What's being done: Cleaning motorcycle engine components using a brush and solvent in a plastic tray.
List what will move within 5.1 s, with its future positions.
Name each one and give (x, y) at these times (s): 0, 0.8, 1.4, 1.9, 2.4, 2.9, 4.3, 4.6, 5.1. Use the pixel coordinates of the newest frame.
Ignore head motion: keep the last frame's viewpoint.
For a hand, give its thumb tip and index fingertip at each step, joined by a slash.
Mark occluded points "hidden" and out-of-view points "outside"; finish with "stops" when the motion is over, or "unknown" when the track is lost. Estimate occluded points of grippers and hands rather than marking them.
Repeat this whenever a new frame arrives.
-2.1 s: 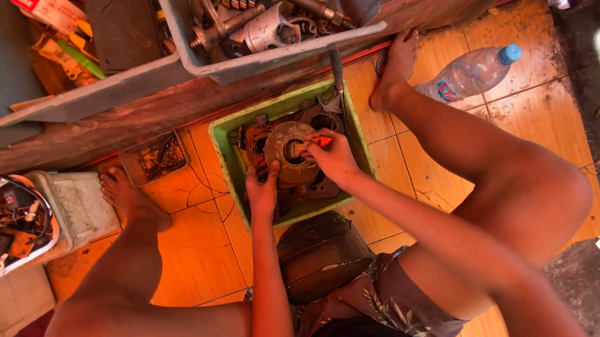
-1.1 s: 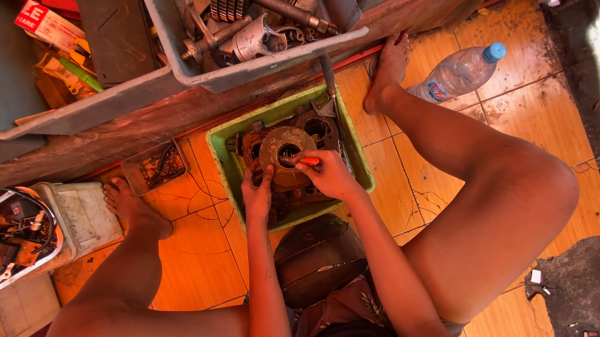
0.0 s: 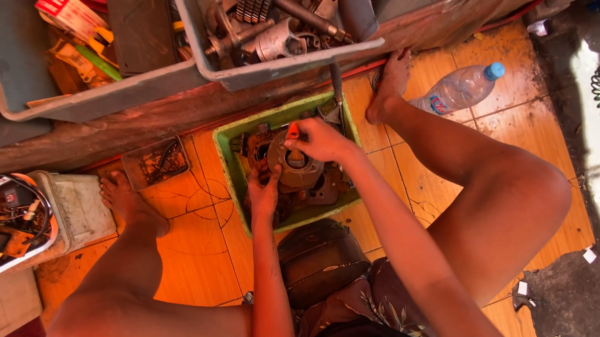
orange-handled paintbrush: (294, 141) (299, 137) (322, 155) (321, 161) (323, 127) (290, 136) (300, 156) (299, 154) (294, 147)
finned engine cylinder: (295, 160) (297, 159) (300, 154) (301, 123) (288, 102) (284, 138) (300, 162) stops
left hand: (282, 155)/(256, 160) (285, 155)/(262, 158) (284, 150)/(263, 154) (283, 132)/(268, 131) (273, 126)/(258, 117) (271, 162)/(250, 140) (294, 191)/(271, 165) stops
right hand: (287, 138)/(292, 142) (295, 127)/(295, 127) (315, 155)/(312, 154) (316, 164)/(312, 158) (318, 123)/(318, 117) (289, 138)/(285, 132) (295, 167)/(290, 163) (294, 165)/(293, 160) (288, 156)/(294, 161)

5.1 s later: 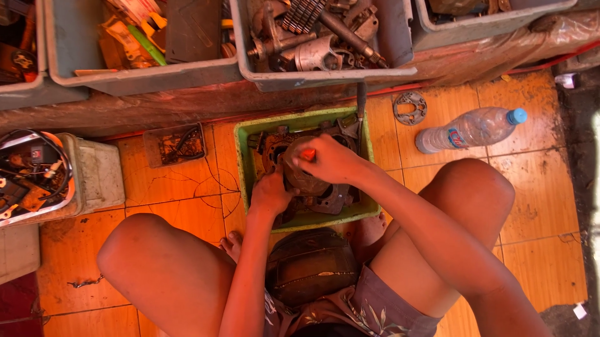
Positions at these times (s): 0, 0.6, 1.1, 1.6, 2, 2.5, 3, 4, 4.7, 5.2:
orange-handled paintbrush: (305, 155) (308, 140) (310, 145) (319, 132) (336, 133) (349, 154) (338, 171) (309, 139) (304, 155) (311, 138)
left hand: (297, 192)/(279, 169) (300, 193)/(280, 163) (300, 195)/(282, 165) (302, 194)/(280, 164) (301, 194)/(280, 164) (298, 195)/(282, 158) (299, 205)/(290, 171) (317, 213)/(300, 181) (322, 220)/(304, 182) (321, 216)/(304, 186)
right hand: (298, 163)/(303, 168) (301, 147)/(301, 141) (309, 142)/(309, 142) (318, 134)/(319, 134) (329, 138)/(335, 134) (344, 155)/(341, 156) (331, 172)/(329, 169) (302, 145)/(298, 142) (294, 155)/(294, 156) (309, 144)/(307, 142)

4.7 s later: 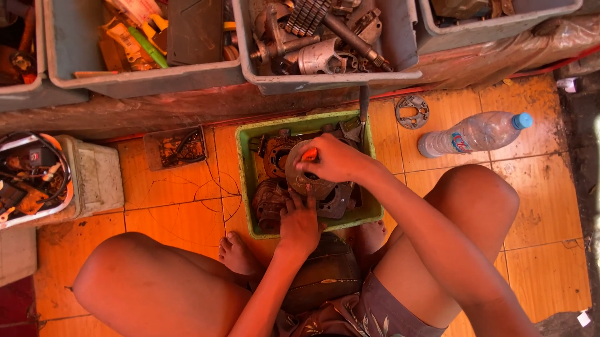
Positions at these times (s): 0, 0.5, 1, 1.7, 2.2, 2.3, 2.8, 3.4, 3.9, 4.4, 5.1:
orange-handled paintbrush: (307, 158) (314, 140) (353, 147) (388, 149) (403, 150) (399, 163) (392, 145) (361, 152) (359, 171) (352, 175) (344, 198)
finned engine cylinder: (310, 169) (311, 168) (307, 162) (301, 161) (301, 163) (309, 176) (311, 173) (312, 175) (324, 177) (321, 175) (316, 172)
left hand: (325, 223)/(307, 185) (324, 218)/(306, 189) (326, 197)/(312, 169) (320, 184)/(309, 159) (324, 165)/(298, 150) (320, 157)/(289, 153) (304, 164)/(285, 164) (285, 160)/(282, 158) (303, 162)/(302, 156) (304, 156)/(303, 153) (300, 160)/(302, 154)
right hand: (296, 159)/(296, 159) (312, 147)/(310, 144) (354, 153)/(354, 148) (387, 154)/(383, 150) (396, 160)/(389, 154) (394, 164)/(387, 159) (386, 151)/(382, 148) (357, 161)/(349, 158) (355, 176)/(349, 172) (350, 181)/(345, 177) (340, 198)/(331, 197)

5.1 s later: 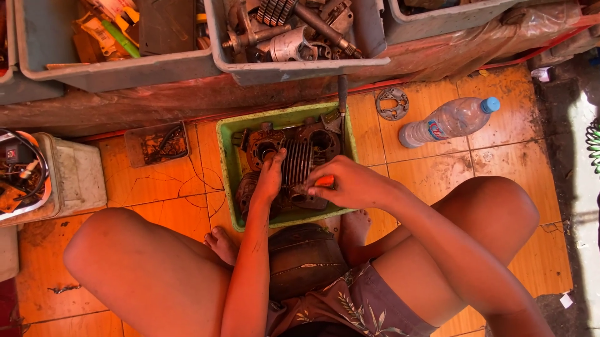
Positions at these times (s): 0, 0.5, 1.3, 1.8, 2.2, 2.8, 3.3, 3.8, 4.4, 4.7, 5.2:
orange-handled paintbrush: (316, 183) (317, 166) (314, 152) (313, 156) (324, 145) (336, 145) (329, 152) (334, 143) (331, 143) (326, 165) (321, 183)
finned engine cylinder: (296, 165) (297, 167) (297, 175) (303, 183) (303, 179) (300, 177) (293, 171) (288, 169) stops
left hand: (279, 152)/(283, 148) (280, 152)/(282, 149) (278, 154)/(282, 152) (279, 151)/(286, 175) (279, 152)/(287, 175) (293, 147)/(285, 172) (282, 148)/(282, 153) (276, 144)/(271, 150) stops
right hand: (312, 183)/(304, 184) (312, 170)/(308, 169) (310, 157)/(307, 157) (313, 153)/(311, 150) (321, 148)/(320, 146) (329, 151)/(327, 150) (324, 157)/(321, 153) (327, 148)/(326, 147) (325, 148)/(321, 148) (322, 165)/(319, 168) (324, 178)/(319, 178)

